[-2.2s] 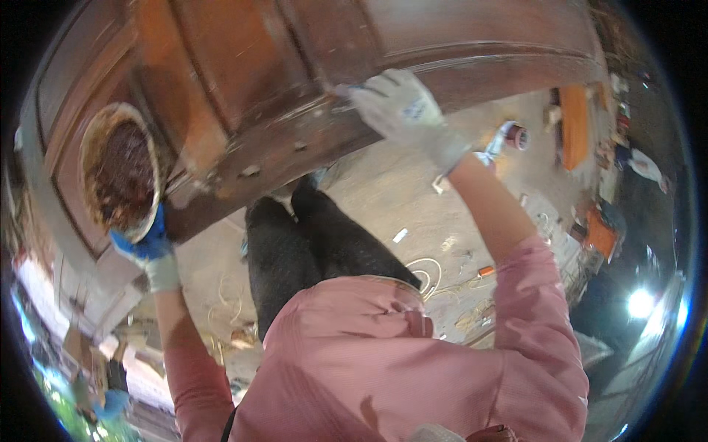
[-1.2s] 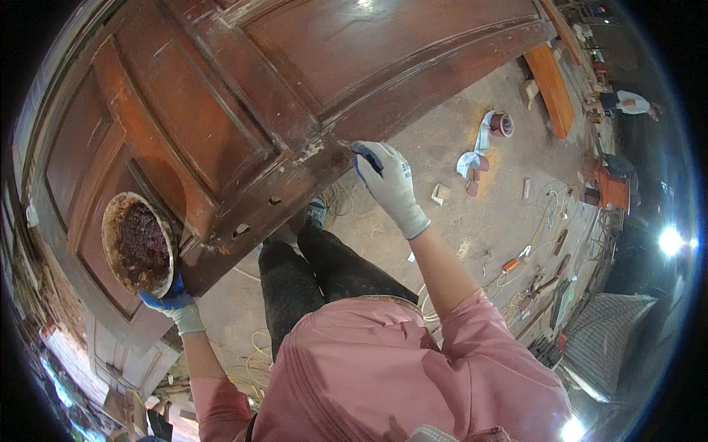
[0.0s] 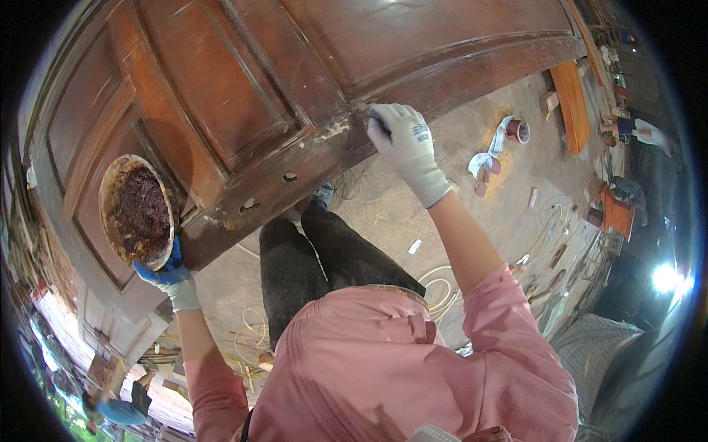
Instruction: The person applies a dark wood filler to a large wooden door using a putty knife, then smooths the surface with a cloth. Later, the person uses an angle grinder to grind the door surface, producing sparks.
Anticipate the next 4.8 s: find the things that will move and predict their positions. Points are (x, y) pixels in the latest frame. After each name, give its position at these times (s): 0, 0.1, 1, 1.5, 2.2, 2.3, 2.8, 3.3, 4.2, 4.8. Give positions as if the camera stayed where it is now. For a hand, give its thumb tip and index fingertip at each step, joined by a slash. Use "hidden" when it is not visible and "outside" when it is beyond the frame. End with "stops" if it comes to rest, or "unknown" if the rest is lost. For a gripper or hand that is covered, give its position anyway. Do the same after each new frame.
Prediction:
bowl of dark wood filler: (138, 212) (137, 212) (207, 188) (222, 180) (222, 165) (221, 161) (232, 137) (240, 124) stops
small putty knife: (367, 110) (376, 109) (248, 225) (219, 216) (210, 222) (211, 213) (284, 160) (240, 156) (224, 160) (227, 169)
left hand: (135, 260)/(136, 240) (135, 258)/(138, 238) (197, 255)/(182, 228) (217, 266)/(173, 209) (213, 244)/(184, 200) (215, 239)/(185, 201) (212, 208)/(200, 178) (235, 220)/(184, 165) (230, 216)/(198, 167) (231, 222)/(212, 189)
right hand: (372, 122)/(374, 110) (379, 120)/(381, 107) (256, 217)/(256, 228) (220, 209)/(222, 222) (224, 216)/(222, 221) (233, 210)/(229, 214) (304, 156)/(296, 159) (243, 145)/(258, 156) (228, 157)/(246, 161) (237, 158)/(236, 164)

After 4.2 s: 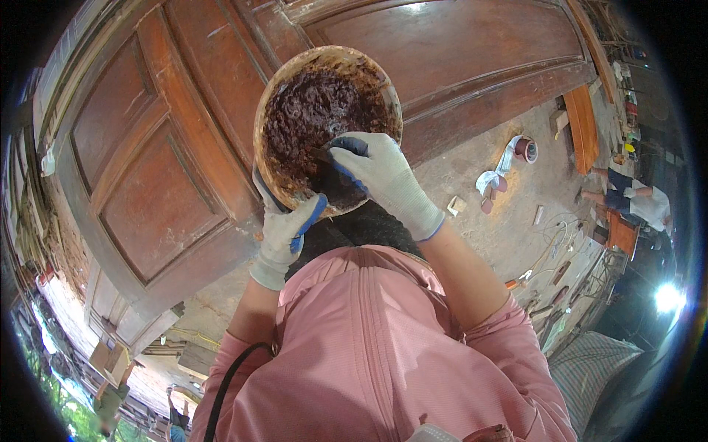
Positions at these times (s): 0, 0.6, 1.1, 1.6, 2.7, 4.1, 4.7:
bowl of dark wood filler: (327, 127) (322, 129) (240, 92) (239, 94) stops
small putty knife: (326, 155) (335, 161) (394, 140) (385, 138) (377, 128) (370, 133) (384, 143)
left hand: (316, 201)/(281, 159) (309, 208)/(298, 179) (232, 135)/(235, 120) (228, 135)/(229, 122) (234, 129)/(232, 114) stops
right hand: (335, 153)/(341, 159) (348, 154)/(340, 159) (405, 153)/(400, 138) (394, 147)/(390, 135) (384, 118)/(385, 113) (373, 122)/(379, 115) (388, 159)/(386, 138)

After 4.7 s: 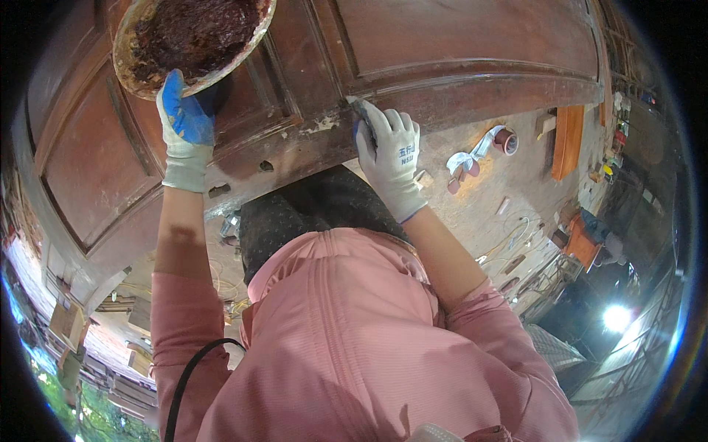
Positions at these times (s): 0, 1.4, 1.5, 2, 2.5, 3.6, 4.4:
bowl of dark wood filler: (194, 35) (196, 32) (196, 32) (182, 23) (185, 23) (191, 31) (190, 27)
small putty knife: (358, 108) (358, 111) (355, 110) (378, 85) outside outside outside
left hand: (172, 72)/(182, 55) (177, 73)/(187, 55) (177, 73)/(187, 55) (156, 73)/(166, 59) (189, 79)/(146, 78) (196, 84)/(146, 89) (195, 81)/(144, 86)
right hand: (360, 128)/(362, 102) (349, 130)/(360, 109) (350, 131)/(359, 112) (384, 97)/(382, 87) outside outside outside

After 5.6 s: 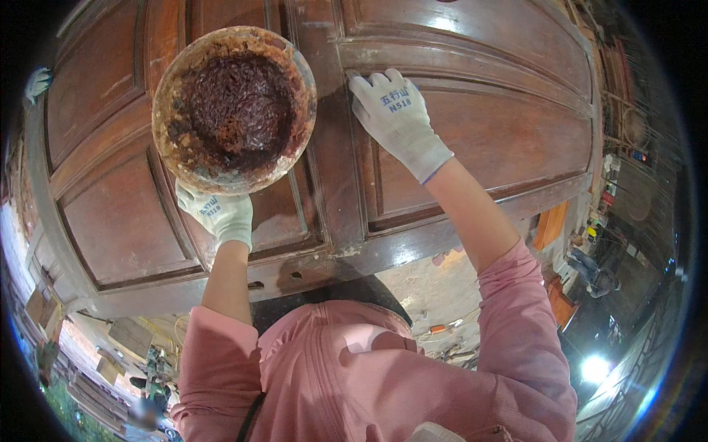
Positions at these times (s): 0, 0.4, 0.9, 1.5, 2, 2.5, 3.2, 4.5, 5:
bowl of dark wood filler: (234, 110) (236, 110) (245, 106) (248, 103) (251, 103) (246, 106) (238, 111) stops
small putty knife: (353, 77) (369, 94) (261, 111) (242, 124) (237, 133) (366, 67) (348, 82) stops
left hand: (232, 170)/(185, 163) (234, 169)/(185, 164) (238, 163)/(196, 156) (244, 158)/(201, 149) (239, 157)/(202, 148) (242, 164)/(195, 156) (236, 169)/(184, 164) stops
right hand: (357, 100)/(359, 87) (377, 85)/(369, 87) (263, 100)/(265, 95) (239, 112)/(251, 108) (237, 118)/(248, 114) (379, 76)/(375, 72) (343, 95)/(348, 79) (351, 100)/(359, 88) (349, 95)/(356, 84)

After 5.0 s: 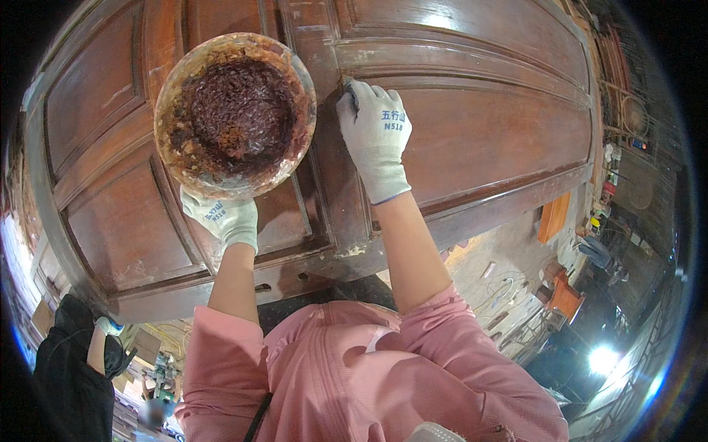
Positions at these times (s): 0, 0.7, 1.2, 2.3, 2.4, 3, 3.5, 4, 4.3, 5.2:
bowl of dark wood filler: (234, 116) (234, 117) (237, 118) (235, 117) (236, 116) (232, 119) (232, 118) (231, 119) (233, 118) (216, 121)
small putty knife: (348, 85) (365, 85) (354, 77) (352, 73) (353, 73) (360, 80) (351, 88) (352, 83) (355, 85) (348, 115)
right hand: (347, 96)/(353, 85) (373, 83)/(373, 89) (362, 61)/(366, 62) (357, 66)/(368, 67) (357, 64)/(367, 66) (367, 80)/(372, 79) (352, 97)/(358, 90) (355, 89)/(362, 90) (358, 90)/(363, 89) (371, 124)/(361, 115)

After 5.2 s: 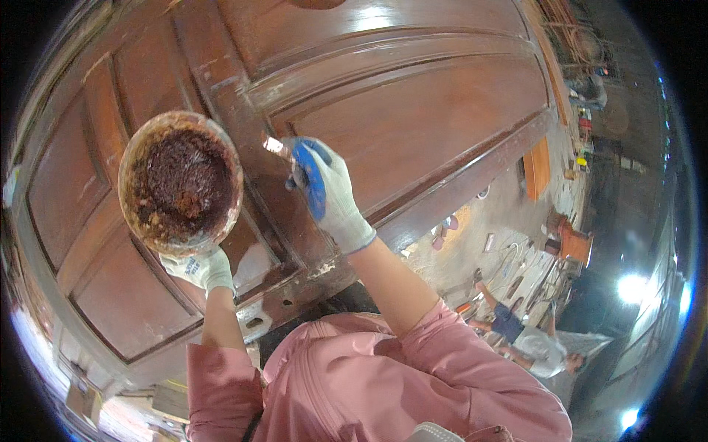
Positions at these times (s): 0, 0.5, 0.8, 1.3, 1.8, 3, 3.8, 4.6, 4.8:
bowl of dark wood filler: (180, 183) (174, 161) (183, 163) (180, 165) (280, 217) (352, 158) (399, 167) stops
small putty knife: (281, 150) (359, 283) (412, 326) (418, 348) (449, 320) (492, 161) (463, 122) stops
left hand: (202, 229)/(165, 235) (186, 213)/(159, 215) (173, 223)/(172, 206) (182, 209)/(187, 189) (248, 266)/(255, 267) (347, 211)/(322, 201) (371, 67)/(343, 45) (374, 59)/(346, 45) (375, 60)/(354, 44)
right hand: (303, 152)/(294, 146) (362, 299)/(363, 282) (416, 335)/(419, 323) (426, 355)/(423, 346) (456, 324)/(453, 311) (501, 168)/(496, 156) (468, 125)/(459, 116) stops

